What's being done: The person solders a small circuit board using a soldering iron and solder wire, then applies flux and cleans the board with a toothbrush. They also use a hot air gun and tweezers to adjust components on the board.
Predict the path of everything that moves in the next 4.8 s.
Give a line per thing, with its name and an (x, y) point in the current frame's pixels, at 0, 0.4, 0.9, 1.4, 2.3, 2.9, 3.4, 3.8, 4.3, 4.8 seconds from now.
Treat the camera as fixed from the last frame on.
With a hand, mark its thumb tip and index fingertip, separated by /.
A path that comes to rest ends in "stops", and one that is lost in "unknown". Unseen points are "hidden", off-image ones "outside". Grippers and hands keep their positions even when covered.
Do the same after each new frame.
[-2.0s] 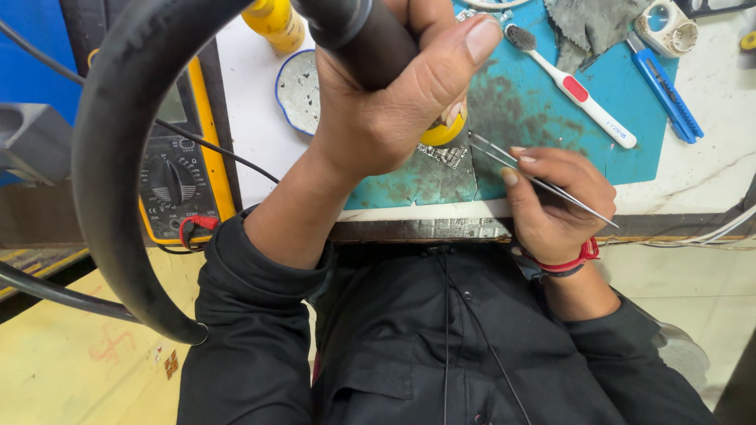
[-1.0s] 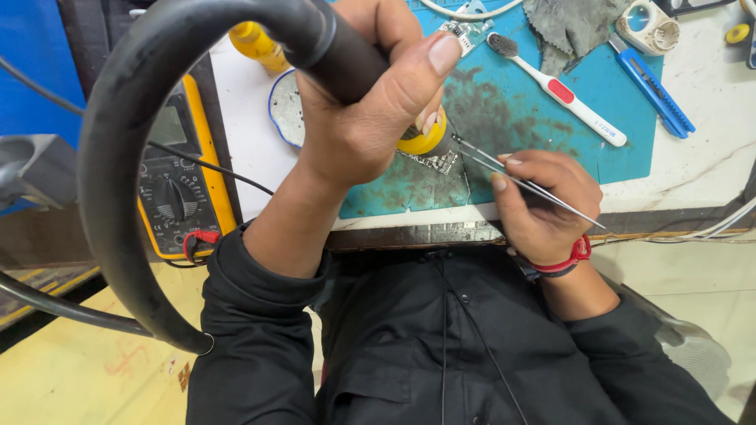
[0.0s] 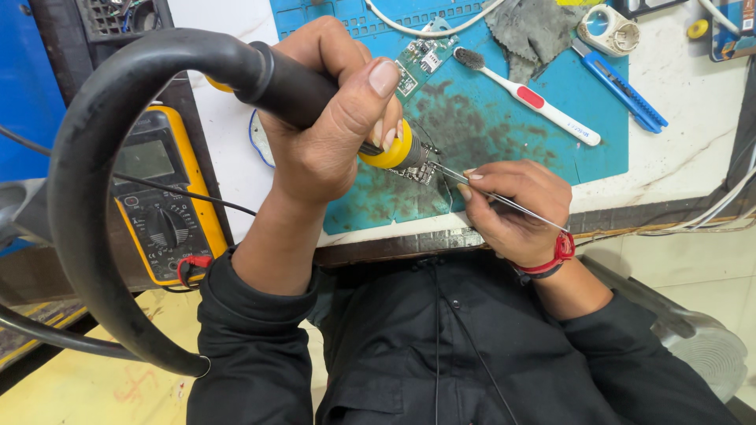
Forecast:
black and yellow hot air gun: (343, 120) (342, 121) (342, 121) (343, 121) (337, 119) hidden outside outside (45, 245) (45, 245)
metal tweezers: (501, 198) (500, 199) (499, 200) (500, 199) (521, 174) (524, 162) (518, 150) (509, 147) (511, 154) (504, 181)
left hand: (384, 71)/(353, 110) (385, 70)/(355, 110) (388, 69)/(356, 109) (388, 69)/(356, 109) (374, 68)/(349, 110) (226, 185)/(269, 191) outside/(4, 261) (2, 263)/(66, 211) (136, 242)/(187, 218) (411, 190)/(405, 174)
right hand: (465, 185)/(477, 178) (465, 186)/(475, 178) (465, 186)/(474, 179) (465, 186)/(476, 179) (488, 161)/(498, 153) (495, 153)/(513, 140) (491, 143)/(505, 131) (481, 141)/(494, 129) (480, 150)/(494, 137) (478, 172)/(484, 162)

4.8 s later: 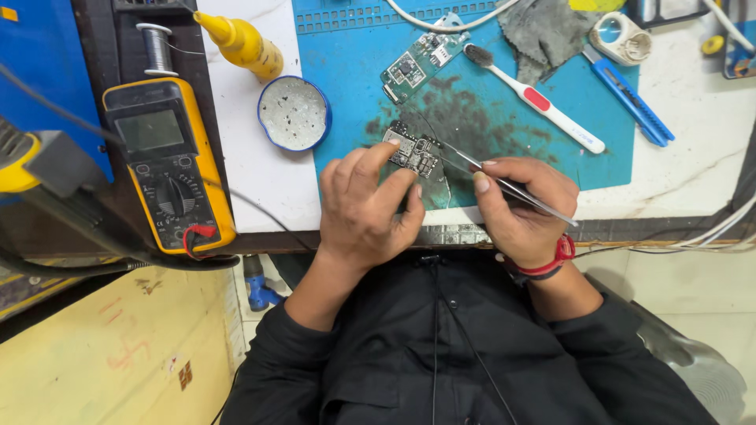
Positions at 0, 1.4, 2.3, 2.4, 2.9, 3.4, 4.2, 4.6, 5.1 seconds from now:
metal tweezers: (508, 185) (512, 203) stops
right hand: (483, 175)/(490, 165) (480, 190)/(491, 182) stops

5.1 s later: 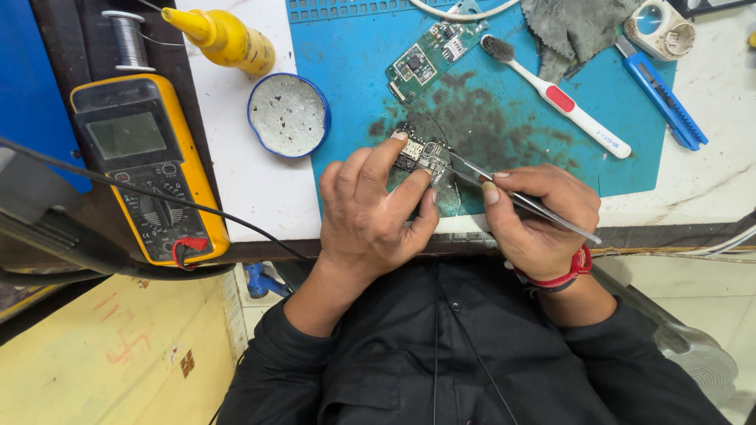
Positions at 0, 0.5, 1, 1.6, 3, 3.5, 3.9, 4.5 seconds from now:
black and yellow hot air gun: (28, 230) (28, 230) outside (449, 223) (329, 110) (335, 109) stops
metal tweezers: (524, 198) (541, 164) (550, 149) (436, 196) (525, 186) (521, 195) stops
left hand: (429, 192)/(422, 172) (261, 241)/(227, 221) (75, 190)/(50, 179) (406, 254)/(385, 231) (346, 32)/(351, 76) (359, 31)/(359, 76) (363, 35)/(359, 77) (363, 38)/(359, 79)
right hand: (490, 183)/(503, 177) (524, 159)/(529, 132) (536, 149)/(535, 119) (416, 190)/(408, 189) (494, 179)/(509, 166) (492, 183)/(505, 178) stops

